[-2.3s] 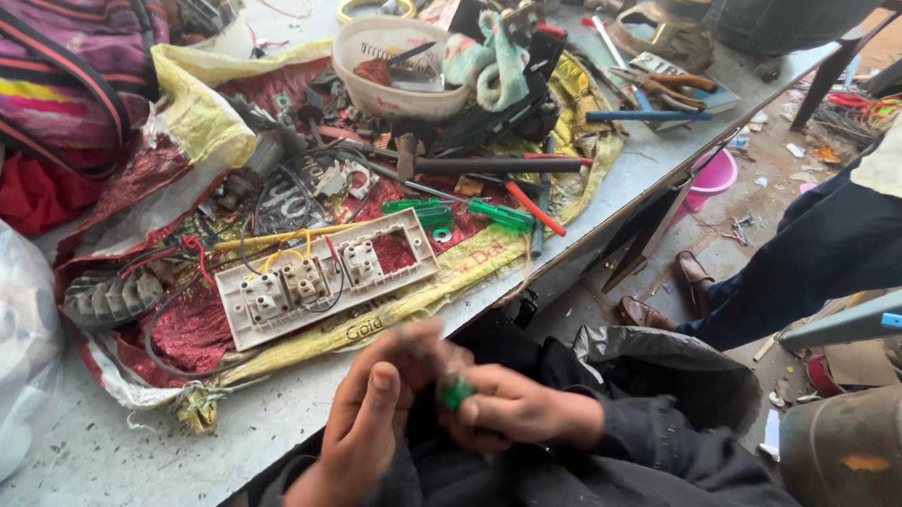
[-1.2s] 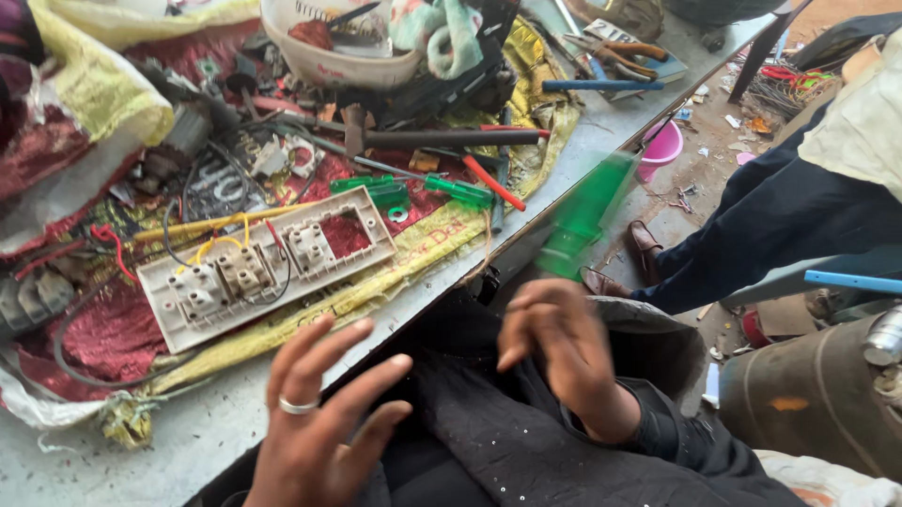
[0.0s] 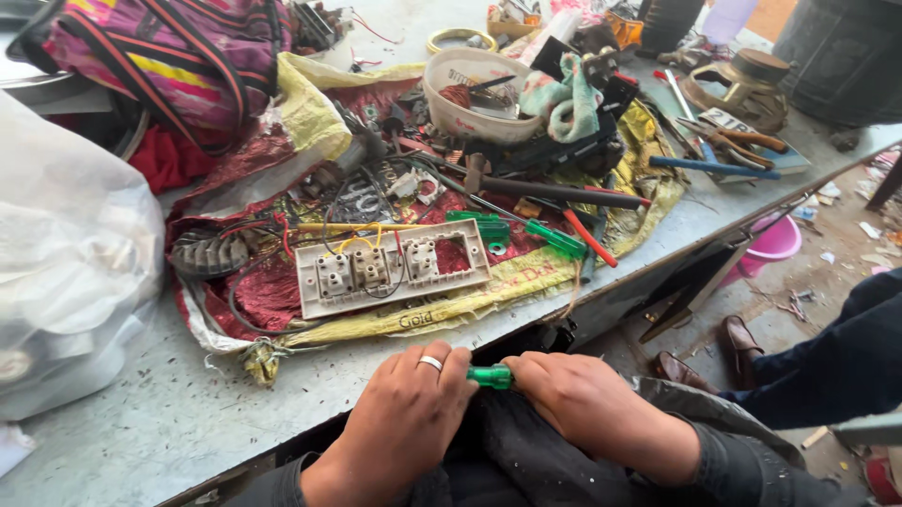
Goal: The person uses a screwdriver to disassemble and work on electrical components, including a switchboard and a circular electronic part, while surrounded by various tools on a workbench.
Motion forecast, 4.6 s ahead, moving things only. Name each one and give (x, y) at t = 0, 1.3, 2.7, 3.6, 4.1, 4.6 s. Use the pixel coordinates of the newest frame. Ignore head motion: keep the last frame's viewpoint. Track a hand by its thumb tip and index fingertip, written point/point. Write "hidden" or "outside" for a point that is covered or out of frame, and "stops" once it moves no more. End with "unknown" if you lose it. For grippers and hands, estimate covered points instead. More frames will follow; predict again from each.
green-handled screwdriver: (490, 376) (450, 288) (375, 166) (378, 177) stops
green-handled screwdriver: (468, 217) (468, 217) (468, 217) (475, 182) (478, 150) (451, 195)
left hand: (480, 399)/(465, 359) (452, 349)/(446, 276) (343, 269)/(340, 239) (367, 300)/(360, 248) (370, 287)/(366, 248) (373, 279)/(367, 242)
right hand: (523, 392)/(508, 369) (481, 307)/(455, 285) (427, 174)/(411, 152) (479, 192)/(462, 172) (483, 102)/(491, 87) (458, 156)/(467, 127)

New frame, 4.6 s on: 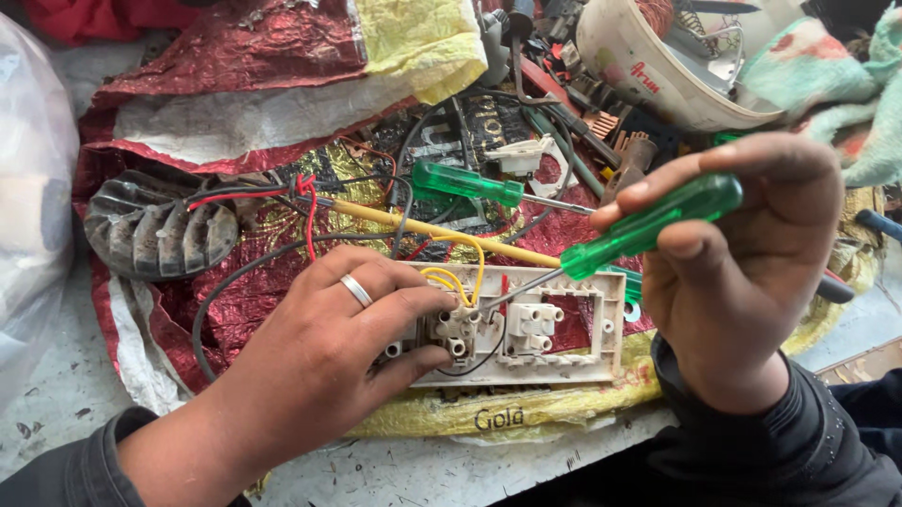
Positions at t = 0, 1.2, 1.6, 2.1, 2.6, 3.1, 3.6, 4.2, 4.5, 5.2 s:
green-handled screwdriver: (603, 251) (545, 278) (537, 260) (507, 275) (546, 273) (570, 344) (615, 312) (583, 302) (554, 340) (527, 288)
left hand: (439, 361)/(443, 300) (437, 361)/(438, 301) (436, 364)/(439, 309) (438, 366)/(441, 308) (437, 373)/(443, 311) (445, 382)/(452, 313) (442, 381)/(447, 320) (442, 382)/(446, 318) (442, 384)/(446, 320) (436, 379)/(445, 318)
right hand: (696, 227)/(715, 160) (550, 287)/(588, 244) (545, 278)/(588, 211) (534, 299)/(542, 236) (530, 329)/(575, 231) (584, 391)/(631, 320) (634, 345)/(706, 231) (589, 323)/(705, 227) (538, 379)/(618, 271) (549, 298)/(556, 215)

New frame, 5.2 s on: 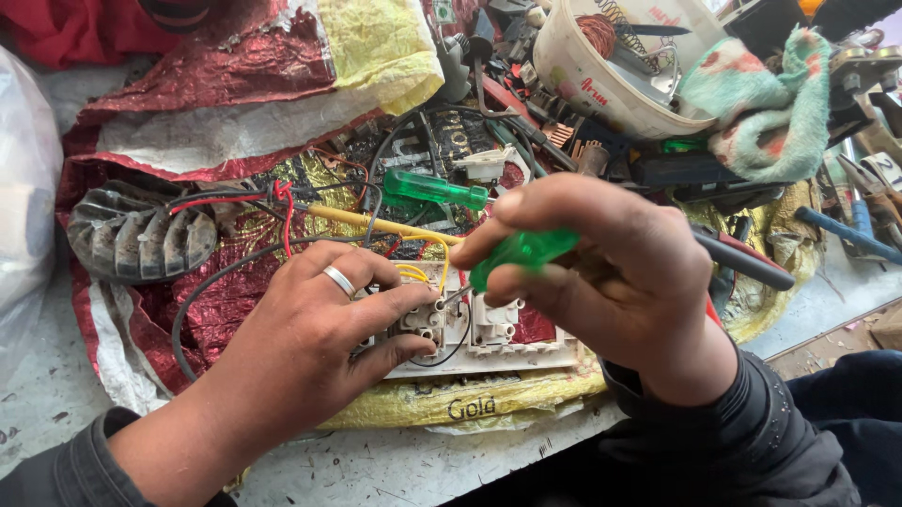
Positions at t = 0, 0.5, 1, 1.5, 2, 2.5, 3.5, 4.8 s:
green-handled screwdriver: (500, 263) (529, 290) (505, 294) (493, 307) (496, 305) (501, 358) (536, 309) (529, 305)
left hand: (421, 355)/(429, 298) (423, 359)/(428, 304) (424, 355)/(429, 299) (420, 354)/(428, 298) (420, 354)/(423, 298) (434, 335)/(433, 264) (475, 322)/(474, 269) (503, 332)/(504, 281)
right hand: (518, 267)/(522, 196) (514, 326)/(570, 244) (510, 334)/(535, 229) (483, 332)/(484, 278) (484, 320)/(500, 259) (478, 348)/(482, 314) (502, 341)/(484, 287) (494, 315)/(529, 246)

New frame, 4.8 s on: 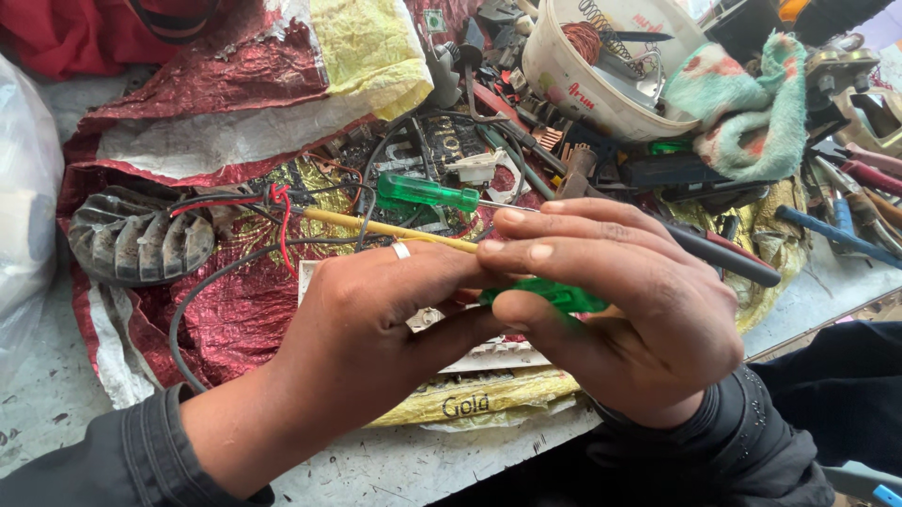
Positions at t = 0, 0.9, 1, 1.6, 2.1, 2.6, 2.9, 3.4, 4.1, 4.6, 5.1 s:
green-handled screwdriver: (524, 294) (542, 306) (519, 293) (465, 222) (401, 130) (412, 231) (442, 217) stops
yellow wires with round electrical parts: hidden hidden (688, 236) (615, 269) (584, 283) (606, 263) (548, 198) (429, 188) (438, 207) (448, 220) (443, 220)
left hand: (502, 323)/(502, 274) (484, 325)/(488, 281) (475, 323)/(480, 272) (469, 280)/(452, 249) (400, 181)/(404, 142) (397, 246)/(394, 221) (438, 253)/(433, 177) (426, 226)/(442, 212) (412, 207)/(429, 199) (404, 199)/(423, 191) (414, 219)/(424, 210)
right hand: (492, 302)/(522, 237) (485, 329)/(487, 274) (486, 326)/(474, 269) (548, 270)/(556, 149) (560, 251)/(565, 231) (593, 246)/(583, 220) (594, 150)/(563, 132) (514, 196)/(487, 148) (446, 267)/(448, 204) (472, 250)/(437, 213) (451, 271)/(435, 199)

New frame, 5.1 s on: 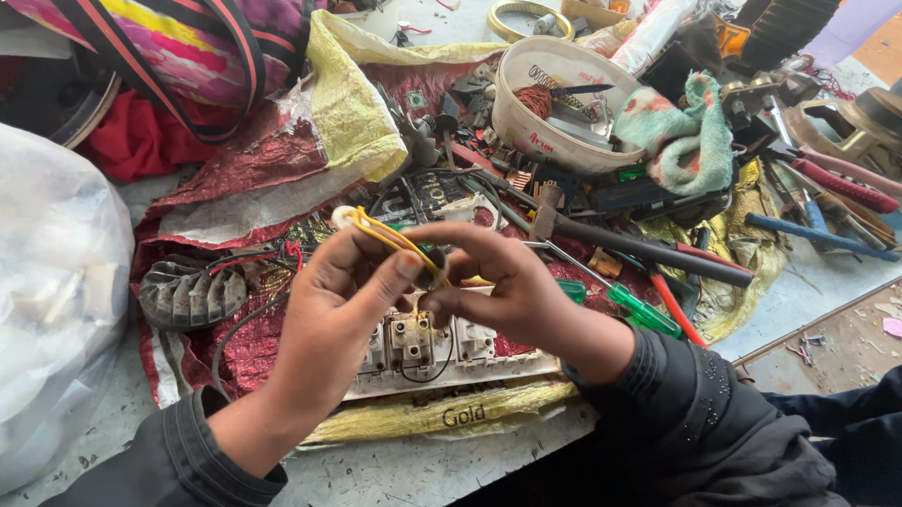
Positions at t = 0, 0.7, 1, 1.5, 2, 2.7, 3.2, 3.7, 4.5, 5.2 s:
yellow wires with round electrical parts: (411, 256) (449, 270) (445, 269) (429, 245) (426, 259) (421, 279) (430, 294) (440, 300) (439, 279) (412, 278)
left hand: (393, 260)/(402, 251) (426, 293)/(421, 264) (421, 290)/(412, 271) (387, 255)/(387, 245) (418, 295)/(411, 240) (418, 315)/(418, 255) (414, 321)/(423, 269) (417, 330)/(439, 279) (404, 303)/(402, 273) (428, 307)/(418, 249)
right hand: (433, 298)/(412, 241) (448, 286)/(441, 247) (453, 285)/(434, 259) (460, 270)/(464, 218) (459, 278)/(457, 250) (459, 292)/(457, 267) (457, 287)/(462, 284) (435, 322)/(431, 272) (457, 303)/(456, 257) (452, 290)/(455, 262)

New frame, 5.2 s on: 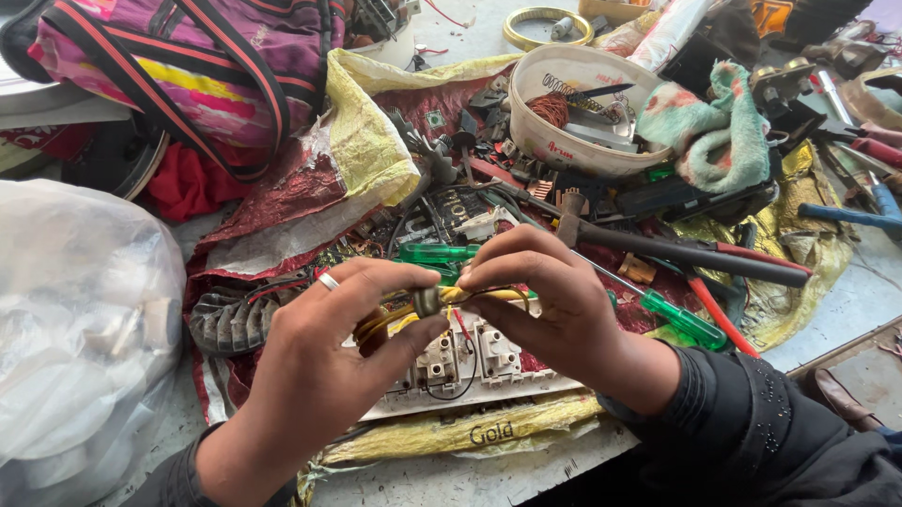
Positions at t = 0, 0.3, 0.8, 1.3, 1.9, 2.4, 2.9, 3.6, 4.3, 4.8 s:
yellow wires with round electrical parts: (428, 300) (411, 295) (414, 265) (446, 279) (488, 267) (474, 296) (483, 274) (478, 296) (461, 296) (484, 291)
left hand: (444, 329)/(430, 273) (407, 314)/(402, 284) (395, 278)/(415, 266) (430, 305)/(429, 254) (427, 300)/(452, 274) (443, 306)/(461, 284) (385, 262)/(364, 201) (447, 312)/(459, 291) stops
right hand: (471, 309)/(470, 282) (496, 275)/(491, 264) (488, 276)/(469, 244) (488, 280)/(479, 257) (481, 303)/(477, 244) (472, 323)/(469, 268) (477, 303)/(481, 241) (474, 331)/(463, 268) (463, 342)/(458, 274) (484, 321)/(478, 268)

